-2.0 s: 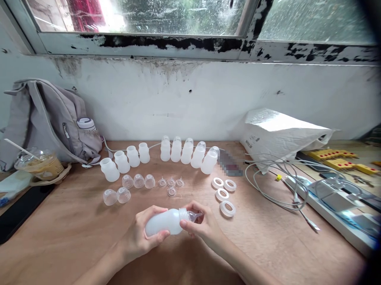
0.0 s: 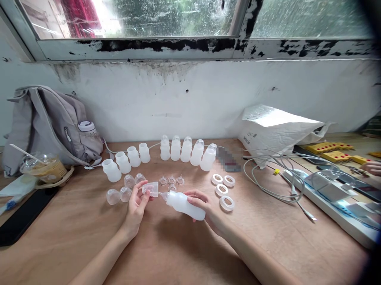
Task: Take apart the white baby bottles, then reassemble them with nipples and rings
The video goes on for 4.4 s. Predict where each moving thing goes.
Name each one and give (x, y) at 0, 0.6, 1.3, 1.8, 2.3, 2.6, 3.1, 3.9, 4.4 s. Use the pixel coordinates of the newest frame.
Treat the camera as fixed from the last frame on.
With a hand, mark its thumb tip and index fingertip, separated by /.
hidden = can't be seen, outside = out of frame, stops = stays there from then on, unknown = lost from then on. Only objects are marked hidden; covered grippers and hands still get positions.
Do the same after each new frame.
white baby bottle with nipple and ring: (186, 205) (187, 208) (187, 216) (181, 207) (158, 149) (154, 150) stops
clear dome bottle cap: (151, 189) (161, 201) (164, 216) (162, 199) (149, 134) (154, 139) stops
clear silicone nipple: (172, 188) (172, 188) (172, 188) (172, 188) (172, 188) (172, 188) (172, 188) (173, 189) (171, 208)
left hand: (149, 190)/(148, 182) (161, 204)/(160, 193) (167, 226)/(163, 214) (160, 196)/(161, 188) (155, 133)/(152, 128) (157, 139)/(156, 136) unknown
right hand: (189, 197)/(185, 196) (191, 196)/(186, 199) (190, 202)/(189, 209) (191, 200)/(185, 201) (195, 194)/(191, 190) (192, 193)/(188, 191) (192, 193)/(188, 193) (203, 188)/(202, 185) (216, 189)/(218, 188)

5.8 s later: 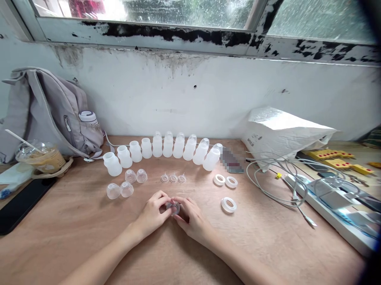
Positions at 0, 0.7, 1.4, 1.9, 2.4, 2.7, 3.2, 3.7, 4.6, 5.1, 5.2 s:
clear silicone nipple: (171, 207) (175, 207) (177, 212) (177, 213) (177, 209) (181, 210) (182, 212) (182, 208) (176, 210) (180, 205) (184, 202)
white screw ring: (175, 208) (180, 209) (178, 212) (177, 215) (178, 207) (182, 209) (183, 211) (183, 209) (171, 210) (176, 205) (180, 202)
left hand: (175, 208)/(176, 207) (172, 200)/(173, 197) (176, 208)/(178, 208) (176, 210)/(175, 211) (177, 210)/(177, 206) (180, 215)/(183, 208) (180, 220)/(183, 213) (182, 215)/(180, 206) (171, 200)/(176, 205) (180, 205)/(179, 202) (174, 186)/(174, 180)
right hand: (178, 215)/(172, 201) (181, 207)/(179, 203) (178, 207)/(176, 207) (177, 209)/(177, 211) (178, 208)/(178, 207) (182, 209)/(185, 209) (185, 213)/(186, 210) (182, 206)/(181, 206) (179, 209)/(181, 215) (184, 205)/(186, 212) (188, 201)/(188, 207)

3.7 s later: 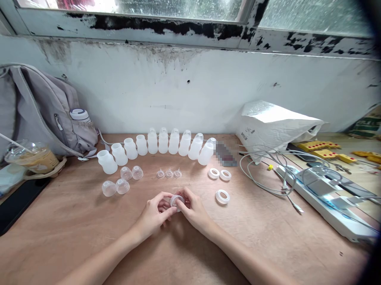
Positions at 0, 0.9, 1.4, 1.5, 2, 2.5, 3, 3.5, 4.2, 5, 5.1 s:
clear silicone nipple: (177, 202) (171, 203) (175, 198) (179, 195) (181, 191) (182, 189) (183, 188) (177, 198) (177, 200) (178, 205) (179, 205)
white screw ring: (177, 202) (165, 203) (169, 198) (173, 195) (176, 190) (177, 188) (179, 188) (172, 198) (172, 201) (172, 205) (173, 206)
white baby bottle body: (142, 145) (142, 145) (142, 145) (142, 145) (142, 146) (152, 193) (154, 198) (156, 202) (157, 204) (157, 209) (158, 208)
left hand: (177, 208)/(175, 200) (165, 194)/(171, 199) (174, 199)/(173, 196) (168, 181)/(168, 175) (143, 143)/(144, 142) (149, 190)/(151, 190) (164, 204)/(155, 185) (161, 208)/(162, 193) (161, 210)/(163, 195) (163, 216)/(165, 198) (163, 217)/(166, 199)
right hand: (177, 200)/(177, 200) (174, 203)/(176, 208) (179, 198)/(181, 205) (182, 194)/(183, 201) (185, 192)/(185, 196) (186, 190)/(185, 193) (187, 189)/(187, 192) (183, 199)/(182, 200) (183, 198)/(185, 206) (181, 201)/(190, 212) (182, 200)/(191, 212)

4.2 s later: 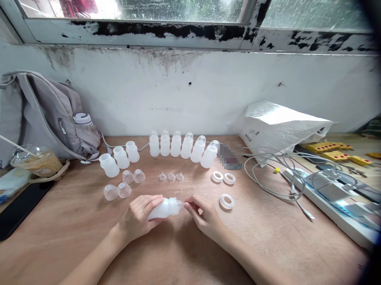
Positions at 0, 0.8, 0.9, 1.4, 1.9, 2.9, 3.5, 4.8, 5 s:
clear silicone nipple: (180, 205) (181, 210) (181, 210) (183, 212) (187, 219) (170, 182) (162, 180) (162, 198) (161, 200)
white screw ring: (174, 206) (175, 210) (175, 211) (177, 213) (179, 219) (170, 190) (169, 185) (170, 200) (169, 200)
white baby bottle body: (158, 210) (159, 214) (160, 214) (161, 216) (165, 221) (170, 214) (187, 199) (190, 201) (190, 201)
clear dome bottle cap: (124, 190) (124, 190) (124, 190) (124, 190) (124, 190) (124, 190) (124, 188) (158, 198) (159, 201)
left hand: (163, 216)/(165, 200) (165, 221)/(167, 203) (165, 222)/(168, 204) (167, 224)/(169, 206) (169, 230)/(172, 211) (166, 216)/(165, 193) (128, 182)/(126, 178) (160, 204)/(157, 191) (161, 206)/(158, 194)
right hand: (186, 203)/(188, 211) (184, 206)/(193, 218) (184, 205)/(194, 218) (178, 226)/(174, 203) (175, 233)/(179, 217) (172, 218)/(173, 212) (190, 196)/(188, 191) (191, 196)/(191, 193) (190, 196)/(190, 194)

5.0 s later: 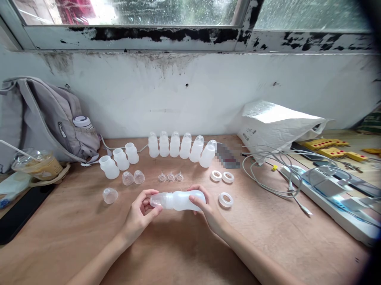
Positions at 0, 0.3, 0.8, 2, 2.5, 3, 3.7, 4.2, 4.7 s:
clear silicone nipple: (161, 200) (160, 202) (161, 205) (159, 205) (158, 207) (154, 199) (159, 167) (142, 139) (142, 139)
white screw ring: (168, 200) (168, 202) (169, 205) (166, 205) (165, 206) (161, 200) (162, 172) (143, 145) (143, 144)
white baby bottle body: (189, 200) (188, 202) (189, 204) (186, 206) (183, 206) (179, 204) (172, 188) (145, 155) (144, 152)
clear dome bottle cap: (158, 201) (159, 203) (159, 206) (157, 205) (154, 208) (152, 200) (158, 165) (141, 138) (141, 138)
left hand: (161, 206)/(158, 194) (163, 209)/(160, 198) (164, 211)/(162, 199) (162, 209)/(161, 199) (162, 208)/(160, 198) (157, 200)/(155, 186) (162, 162)/(160, 155) (145, 139)/(144, 135) (144, 137)/(141, 134)
right hand: (189, 196)/(189, 193) (189, 197)/(189, 195) (189, 198)/(189, 196) (188, 201)/(189, 198) (186, 200)/(186, 197) (186, 199)/(182, 197) (189, 204)/(189, 188) (185, 200)/(185, 190) (185, 199)/(184, 190)

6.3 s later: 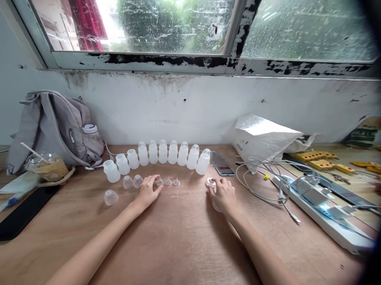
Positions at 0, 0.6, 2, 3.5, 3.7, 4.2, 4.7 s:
clear silicone nipple: (158, 182) (176, 200) (176, 205) (176, 204) (176, 203) (179, 204) (178, 206)
white screw ring: (210, 183) (185, 191) (178, 206) (178, 204) (178, 203) (179, 204) (178, 207)
left hand: (161, 185)/(160, 179) (175, 201)/(176, 194) (174, 202)/(176, 200) (175, 199)/(176, 200) (177, 196)/(177, 199) (179, 201)/(180, 202) (178, 203)/(178, 206)
right hand: (211, 185)/(210, 182) (189, 199)/(186, 193) (182, 214)/(176, 202) (179, 213)/(176, 200) (183, 208)/(179, 200) (180, 201)/(178, 201) (178, 201)/(180, 207)

